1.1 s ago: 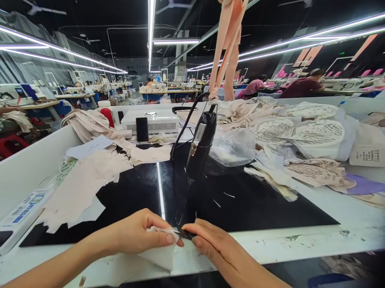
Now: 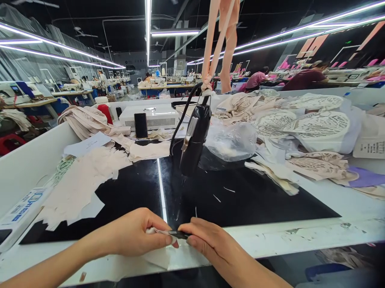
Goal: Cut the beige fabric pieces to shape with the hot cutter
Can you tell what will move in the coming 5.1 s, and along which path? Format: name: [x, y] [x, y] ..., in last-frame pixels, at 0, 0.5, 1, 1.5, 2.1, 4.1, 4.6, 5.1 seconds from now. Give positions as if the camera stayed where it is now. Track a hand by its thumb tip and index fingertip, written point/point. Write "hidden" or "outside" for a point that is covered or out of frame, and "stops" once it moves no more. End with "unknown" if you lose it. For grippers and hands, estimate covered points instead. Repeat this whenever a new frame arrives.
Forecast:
teal thread snips: [183, 234] [183, 236] [183, 235] [182, 236] [182, 237] [211, 211] [225, 200] [225, 191]
pale beige fabric piece: [159, 254] [159, 255] [159, 255] [159, 255] [160, 256] hidden [186, 282] [198, 274]
left hand: [172, 240]/[174, 251] [173, 241]/[172, 256] [173, 240]/[164, 257] [170, 240]/[154, 252] [172, 243]/[154, 253] unknown
right hand: [185, 232]/[179, 244] [185, 234]/[178, 244] [184, 234]/[179, 247] [183, 233]/[177, 244] [183, 235]/[176, 242] [206, 218]/[210, 204] [219, 203]/[219, 196] [221, 205]/[214, 197]

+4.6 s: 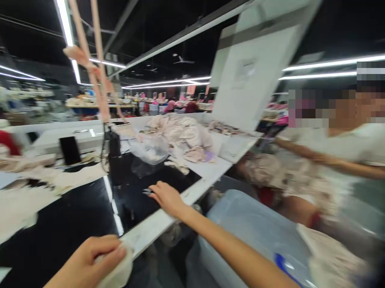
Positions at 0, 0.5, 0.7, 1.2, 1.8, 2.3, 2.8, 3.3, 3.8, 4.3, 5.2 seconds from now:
pale beige fabric piece: [119, 269] [125, 252] [125, 254] [142, 260] [150, 259] [147, 266] [140, 262] [136, 274] [136, 283] [138, 268] [146, 256]
left hand: [128, 250]/[112, 277] [128, 224]/[126, 243] [131, 221]/[129, 242] [140, 220]/[137, 234] [145, 217]/[142, 236] [143, 222]/[139, 243] [141, 223]/[136, 236] [131, 252]/[128, 257] outside/[132, 283] outside [129, 247]/[144, 223]
right hand: [148, 196]/[148, 192] [145, 196]/[142, 193] [129, 227]/[130, 223] [142, 227]/[139, 242] [150, 225]/[146, 242] [146, 238]/[142, 250] [142, 232]/[139, 246] [134, 231]/[135, 242] [130, 237]/[133, 246] [137, 224]/[137, 231] [146, 223]/[141, 228]

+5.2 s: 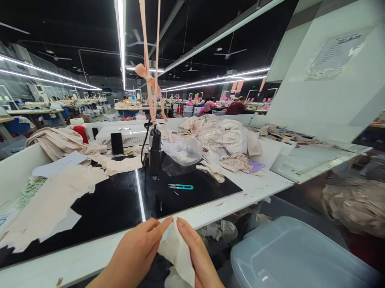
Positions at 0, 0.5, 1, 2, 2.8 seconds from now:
pale beige fabric piece: [176, 250] [157, 220] [146, 244] [147, 206] [147, 206]
left hand: [161, 235]/[175, 220] [160, 242]/[162, 225] [147, 219]/[142, 228] [121, 194]/[123, 193] [122, 212]/[130, 198]

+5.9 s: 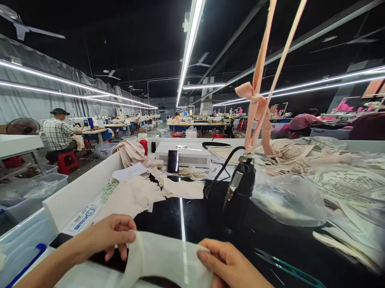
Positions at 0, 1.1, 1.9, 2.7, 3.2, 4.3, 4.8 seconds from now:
pale beige fabric piece: [167, 258] [179, 189] [182, 190] stops
left hand: [140, 238]/[133, 239] [166, 188]/[167, 191] [177, 186]/[179, 183] [176, 194]/[177, 187] [176, 194]/[177, 187] [176, 195]/[177, 186] [184, 184]/[182, 185]
right hand: [191, 247]/[194, 265] [188, 185]/[188, 184] [185, 187]/[185, 186] [186, 182]/[190, 184] [192, 183]/[195, 183] [191, 180]/[188, 180] [191, 180]/[187, 179]

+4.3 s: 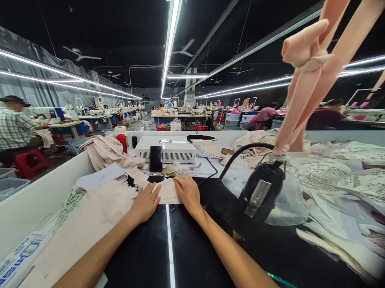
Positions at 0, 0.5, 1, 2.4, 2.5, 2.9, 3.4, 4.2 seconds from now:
pale beige fabric piece: [168, 191] [167, 192] [164, 193] outside outside hidden hidden hidden
left hand: [158, 197]/[160, 186] [167, 184]/[164, 186] [162, 181]/[162, 183] outside outside unknown
right hand: [175, 180]/[172, 180] [174, 180]/[170, 179] [174, 180]/[174, 180] outside outside unknown

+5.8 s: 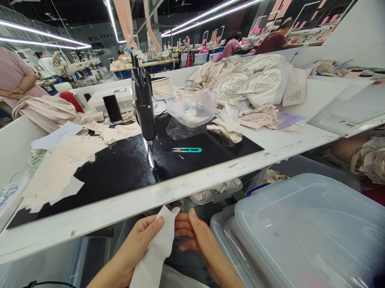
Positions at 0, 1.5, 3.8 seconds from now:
pale beige fabric piece: [158, 244] [170, 226] [189, 235]
left hand: [168, 216]/[174, 227] [187, 226]/[182, 230] [190, 210]/[198, 218]
right hand: [188, 207]/[174, 218] [169, 216]/[172, 227] [208, 240]/[203, 222]

